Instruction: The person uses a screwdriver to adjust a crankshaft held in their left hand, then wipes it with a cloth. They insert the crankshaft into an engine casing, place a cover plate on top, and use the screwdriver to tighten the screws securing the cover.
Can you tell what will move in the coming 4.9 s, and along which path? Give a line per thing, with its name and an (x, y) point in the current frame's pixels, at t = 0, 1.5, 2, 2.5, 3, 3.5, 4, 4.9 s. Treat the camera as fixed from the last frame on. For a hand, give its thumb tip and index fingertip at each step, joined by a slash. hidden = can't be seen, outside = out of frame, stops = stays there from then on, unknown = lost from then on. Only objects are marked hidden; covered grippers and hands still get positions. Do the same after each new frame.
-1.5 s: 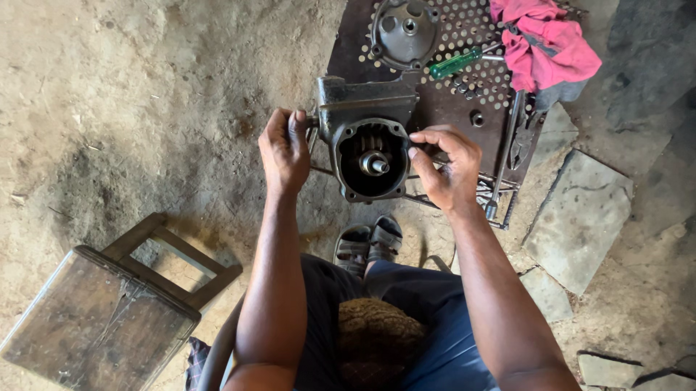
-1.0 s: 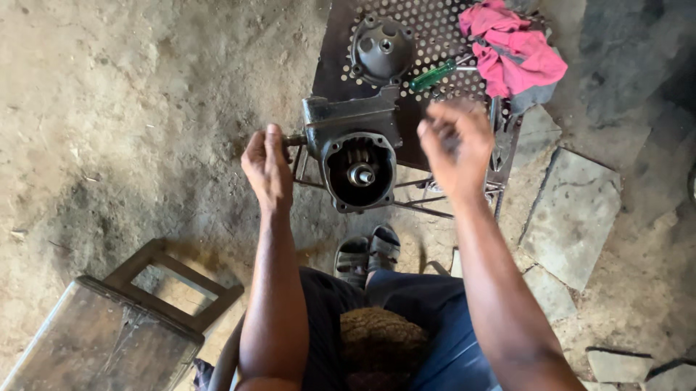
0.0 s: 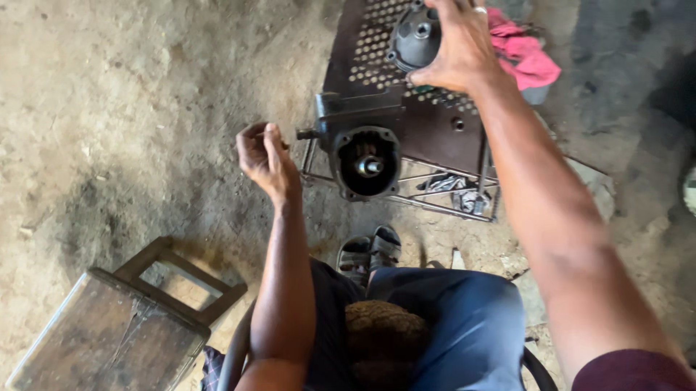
round metal cover plate: (419, 38) (390, 141) (396, 140) (337, 131) (281, 116) (282, 119) (291, 122) (377, 152)
left hand: (267, 125)/(269, 128) (370, 151)/(353, 111) (379, 152)/(359, 107) (298, 116)/(292, 88) (240, 111)/(235, 95) (242, 112)/(236, 96) (254, 115)/(247, 97) (353, 147)/(345, 126)
right hand: (415, 77)/outside (425, 153)/(424, 128) (426, 146)/(427, 118) (400, 153)/(402, 135) (366, 164)/(372, 146) (365, 166)/(376, 150) (366, 166)/(375, 149) (400, 149)/(395, 127)

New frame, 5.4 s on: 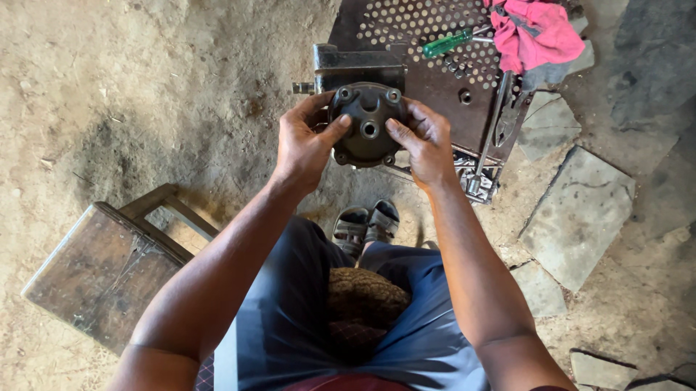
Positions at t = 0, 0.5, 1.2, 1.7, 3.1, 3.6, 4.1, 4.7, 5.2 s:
green-handled screwdriver: (454, 42) (454, 42) (454, 42) (450, 23) (422, 117) (418, 128) (422, 122) (418, 121) (417, 126)
left hand: (348, 119)/(340, 94) (348, 118)/(340, 95) (347, 119)/(328, 89) (369, 182)/(351, 81) (369, 176)/(353, 81) stops
right hand: (390, 122)/(389, 100) (388, 121)/(389, 98) (451, 82)/(449, 54) (455, 38)/(449, 13) (442, 121)/(464, 91) (423, 138)/(451, 106) (440, 131)/(459, 101) (435, 131)/(455, 96) (417, 149)/(447, 111)

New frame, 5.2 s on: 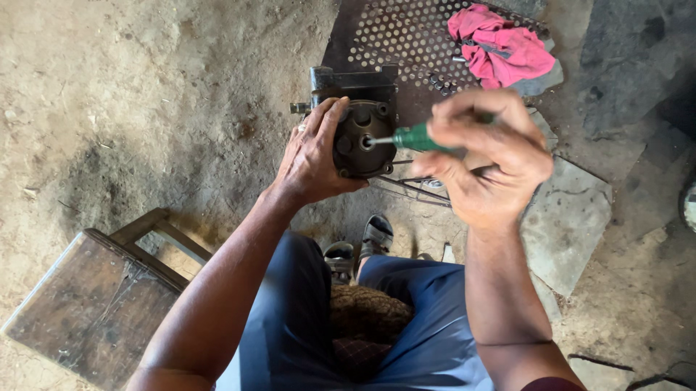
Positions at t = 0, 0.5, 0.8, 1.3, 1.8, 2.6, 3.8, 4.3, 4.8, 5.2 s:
left hand: (362, 186)/(341, 98) (361, 186)/(342, 98) (362, 186)/(341, 98) (361, 186)/(342, 98) (362, 186)/(341, 98) (360, 185)/(341, 99) (345, 187)/(335, 94) stops
right hand: (410, 161)/(437, 123) (435, 145)/(445, 114) (440, 141)/(452, 105) (425, 146)/(437, 124) (413, 164)/(439, 124) (439, 151)/(450, 119) (425, 153)/(445, 119) (438, 137)/(455, 108) (440, 145)/(449, 113) (418, 162)/(442, 118)

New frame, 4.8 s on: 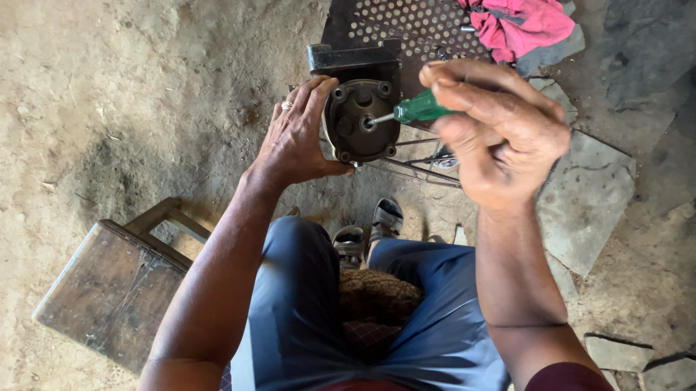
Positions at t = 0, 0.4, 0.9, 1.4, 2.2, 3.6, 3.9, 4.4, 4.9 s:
right hand: (437, 126)/(447, 91) (414, 146)/(439, 97) (439, 120)/(452, 92) (441, 126)/(449, 94) (439, 129)/(451, 96) (444, 125)/(446, 102) (443, 126)/(452, 95) (419, 145)/(449, 98) (432, 127)/(449, 95)

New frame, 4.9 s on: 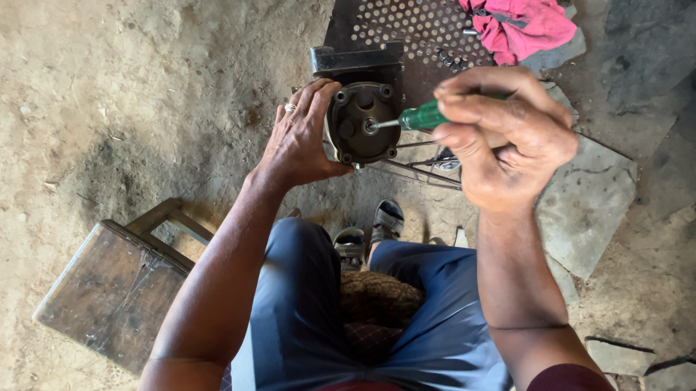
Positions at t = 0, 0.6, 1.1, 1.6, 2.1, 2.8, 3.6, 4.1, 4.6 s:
right hand: (433, 129)/(449, 98) (420, 143)/(440, 109) (436, 121)/(453, 94) (418, 145)/(442, 104) (428, 132)/(445, 103) (421, 139)/(443, 108) (433, 127)/(447, 95) (441, 137)/(452, 108) (433, 125)/(449, 95)

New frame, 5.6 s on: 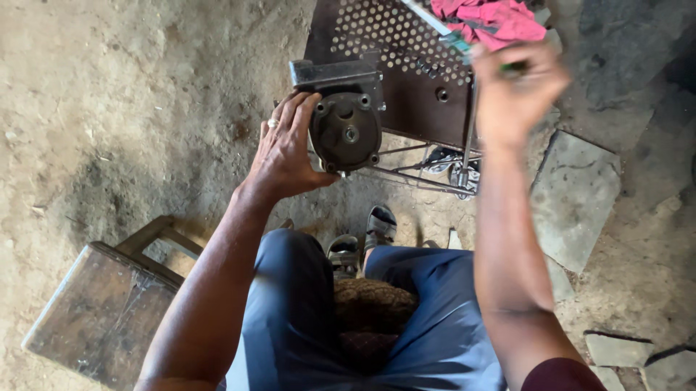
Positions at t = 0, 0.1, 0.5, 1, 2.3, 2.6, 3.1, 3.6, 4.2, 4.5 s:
green-handled screwdriver: (455, 41) (434, 45) (404, 72) (402, 79) stops
small metal bolt: hidden hidden hidden hidden (398, 144) (388, 152) (381, 153) (376, 153) stops
right hand: (480, 50)/(503, 60) (449, 62)/(466, 77) (409, 91)/(422, 90) (449, 79)/(454, 63) (397, 145)/(398, 132) (391, 153)/(388, 142) (385, 157)/(380, 146) (371, 156)/(381, 148) stops

